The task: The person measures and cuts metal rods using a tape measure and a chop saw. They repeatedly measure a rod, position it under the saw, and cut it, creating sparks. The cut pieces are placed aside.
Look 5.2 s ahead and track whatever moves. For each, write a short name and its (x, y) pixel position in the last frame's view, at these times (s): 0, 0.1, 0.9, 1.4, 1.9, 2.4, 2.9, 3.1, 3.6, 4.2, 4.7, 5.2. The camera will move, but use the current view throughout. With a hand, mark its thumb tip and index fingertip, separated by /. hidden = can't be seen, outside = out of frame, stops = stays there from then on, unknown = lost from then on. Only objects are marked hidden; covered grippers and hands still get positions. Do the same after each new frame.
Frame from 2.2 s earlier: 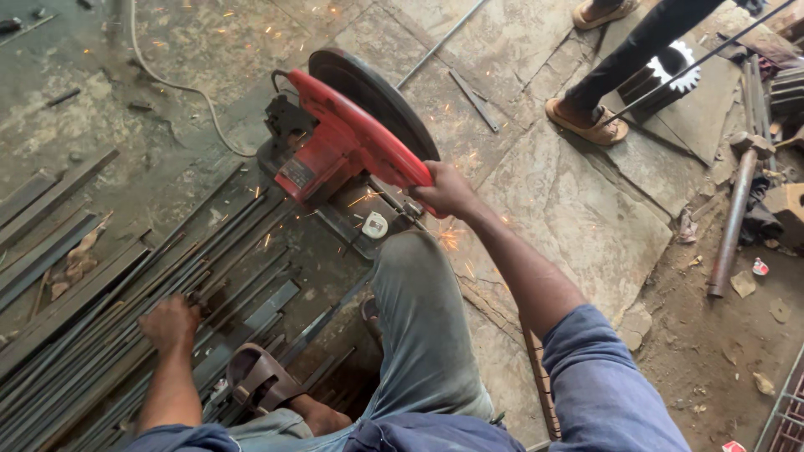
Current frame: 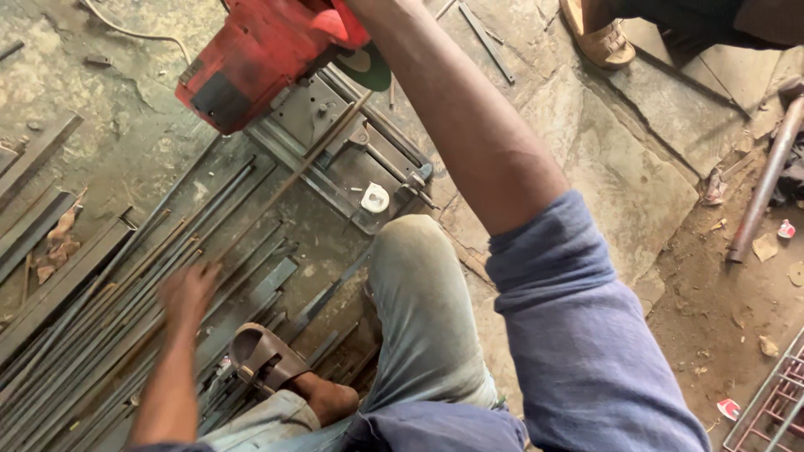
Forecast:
red chop saw: (276, 63) (281, 53) (305, 74) stops
rusty metal rod: (308, 163) (321, 140) (368, 105) (390, 109) (373, 117) (433, 71) (452, 70) (488, 58) (455, 42) stops
left hand: (221, 266)/(208, 267) (263, 205)/(251, 199) (172, 289)/(152, 269) (295, 227)/(272, 199) (296, 209)/(293, 207) (384, 162)/(370, 150) (240, 291)/(221, 274) (202, 326)/(186, 315) (225, 315)/(211, 300) (245, 335)/(229, 317) (242, 334)/(232, 321) (229, 302)/(190, 300)
right hand: outside outside (526, 13)/(512, 22) (401, 102)/(409, 96) (398, 97)/(401, 87) (391, 127)/(387, 132) (411, 107)/(415, 113) (453, 81)/(452, 85) (449, 98)/(452, 74) (374, 184)/(367, 175) (347, 184)/(339, 184) (280, 255)/(264, 259)

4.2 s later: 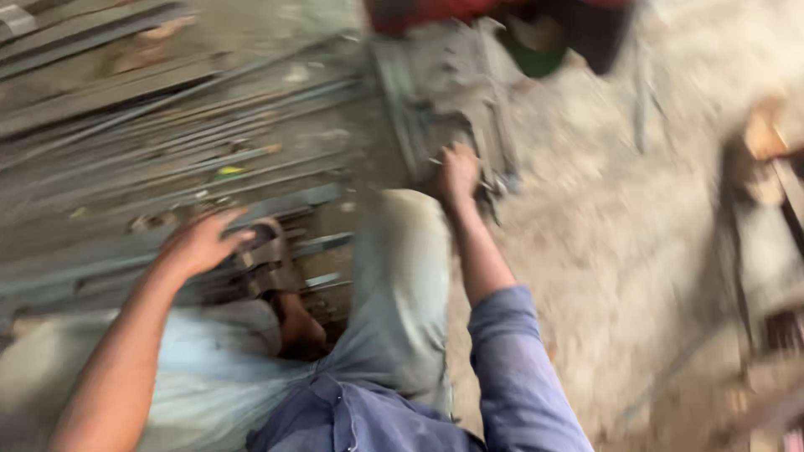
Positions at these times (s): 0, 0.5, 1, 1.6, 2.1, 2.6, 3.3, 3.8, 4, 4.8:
long grey metal rod: hidden (238, 205) (238, 205) (238, 205) (238, 205) (238, 205) (238, 205) (243, 222) (237, 228) (221, 225)
left hand: (251, 236)/(244, 208) (246, 228)/(242, 209) (247, 186)/(212, 161) (259, 227)/(214, 191) (248, 229)/(214, 209) (180, 239)/(167, 219) (179, 240)/(164, 222) (253, 214)/(249, 204) (253, 220)/(250, 214) (246, 222)/(236, 212)
right hand: (445, 162)/(444, 149) (425, 150)/(418, 146) (333, 195)/(315, 188) (300, 227)/(290, 224) (280, 230)/(268, 230) (271, 232)/(260, 233) (301, 313)/(297, 311) (321, 300)/(315, 304) (322, 298)/(318, 303) (324, 294)/(321, 301)

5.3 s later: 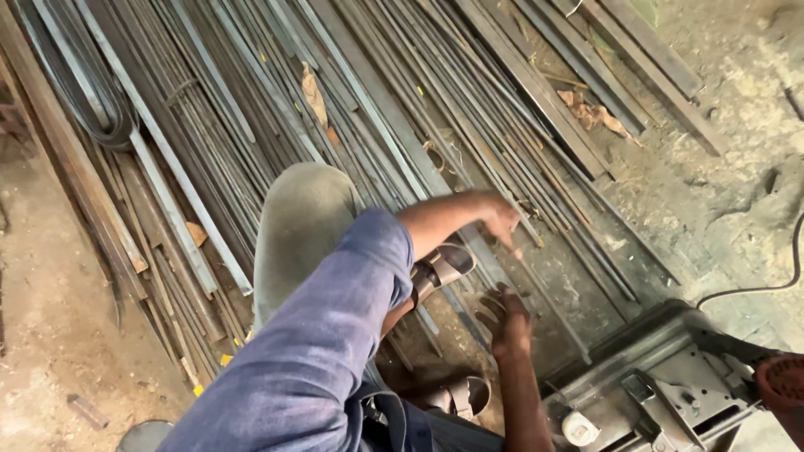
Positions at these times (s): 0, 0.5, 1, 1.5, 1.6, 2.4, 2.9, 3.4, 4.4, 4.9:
long grey metal rod: (528, 270) (522, 271) (534, 283) (544, 282) (548, 288) (644, 354) (618, 367) (659, 414) (719, 434) (692, 414)
long grey metal rod: hidden (492, 228) (559, 326) (565, 327) (573, 334) (621, 353) (587, 319) stops
left hand: (515, 260)/(490, 241) (512, 269)/(511, 241) (532, 288)/(527, 264) (535, 288)/(530, 265) (542, 290)/(537, 269) (563, 274)/(557, 247) (524, 243)/(528, 221) (531, 212)/(531, 181) (565, 210)/(553, 189) (554, 255)/(561, 238)
right hand: (510, 291)/(500, 283) (555, 307)/(530, 293) (582, 326)/(560, 307) (574, 319)/(558, 305) (576, 323)/(562, 308) (573, 303)/(562, 293) (599, 312)/(580, 300) (631, 332)/(613, 311) (619, 289)/(615, 281) (556, 264)/(549, 259)

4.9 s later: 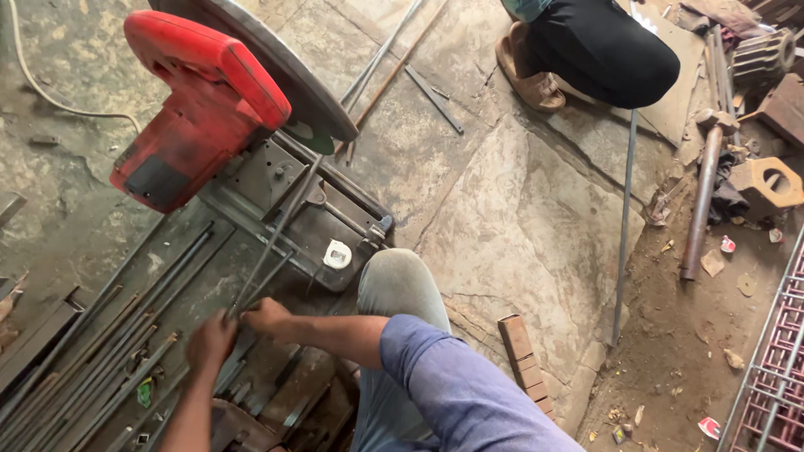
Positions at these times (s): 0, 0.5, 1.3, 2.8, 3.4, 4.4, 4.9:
long grey metal rod: (301, 195) (294, 191) (309, 177) (319, 191) stops
white tape measure: (337, 255) (337, 255) (349, 237) (307, 284) (293, 304) (231, 333) (259, 299)
left hand: (239, 317)/(225, 312) (184, 371)/(172, 380) (232, 286)/(227, 290) (314, 311)/(312, 280) (327, 320)/(282, 302) (260, 330)/(239, 299) (282, 288)/(268, 289)
right hand: (243, 316)/(246, 319) (219, 359)/(225, 362) (356, 245)/(349, 215) (306, 284)/(298, 259) (299, 271)/(296, 276) (335, 200)/(338, 203) (287, 260)/(292, 265)

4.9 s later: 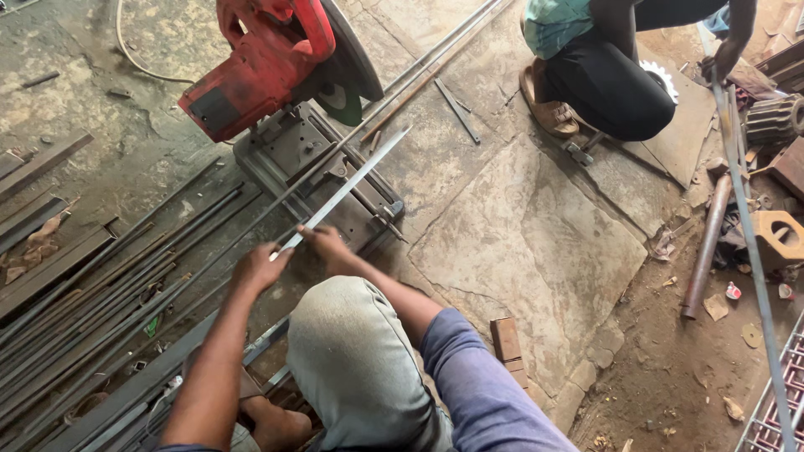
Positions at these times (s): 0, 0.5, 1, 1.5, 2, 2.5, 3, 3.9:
white tape measure: (270, 257) (214, 306) (273, 262) (246, 291) (133, 387) (264, 300) (310, 251) (319, 234)
left hand: (292, 249)/(279, 251) (242, 300)/(234, 287) (291, 258)/(283, 265) (272, 286)/(257, 278) (174, 374)/(165, 372) (283, 290)/(276, 295) (328, 240)/(318, 252) (340, 222)/(324, 234)
right hand: (299, 227)/(304, 234) (366, 169)/(360, 177) (301, 245)/(300, 247) (347, 191)/(344, 198) (400, 150)/(396, 153) (396, 146)/(396, 145) stops

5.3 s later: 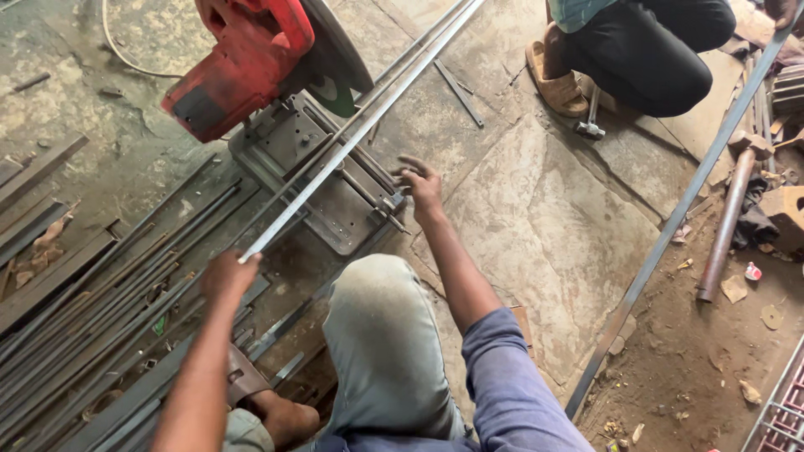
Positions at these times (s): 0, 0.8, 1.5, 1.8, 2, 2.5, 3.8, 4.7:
long grey metal rod: (320, 152) (320, 152) (227, 276) (232, 275) (232, 273) (234, 272) (238, 258) (310, 160)
white tape measure: (239, 262) (157, 312) (172, 329) (173, 329) (173, 326) (175, 323) (170, 317) (214, 305)
left hand: (258, 255)/(241, 256) (194, 302)/(178, 296) (199, 315)/(177, 314) (203, 318)/(175, 315) (204, 320)/(175, 310) (209, 316)/(184, 306) (204, 319)/(181, 307) (240, 305)/(227, 298)
right hand: (404, 172)/(401, 156) (265, 161)/(264, 147) (270, 253)/(265, 245) (286, 228)/(287, 222) (298, 212)/(301, 205) (306, 198)/(305, 194) (308, 189)/(302, 191) (332, 158)/(325, 164)

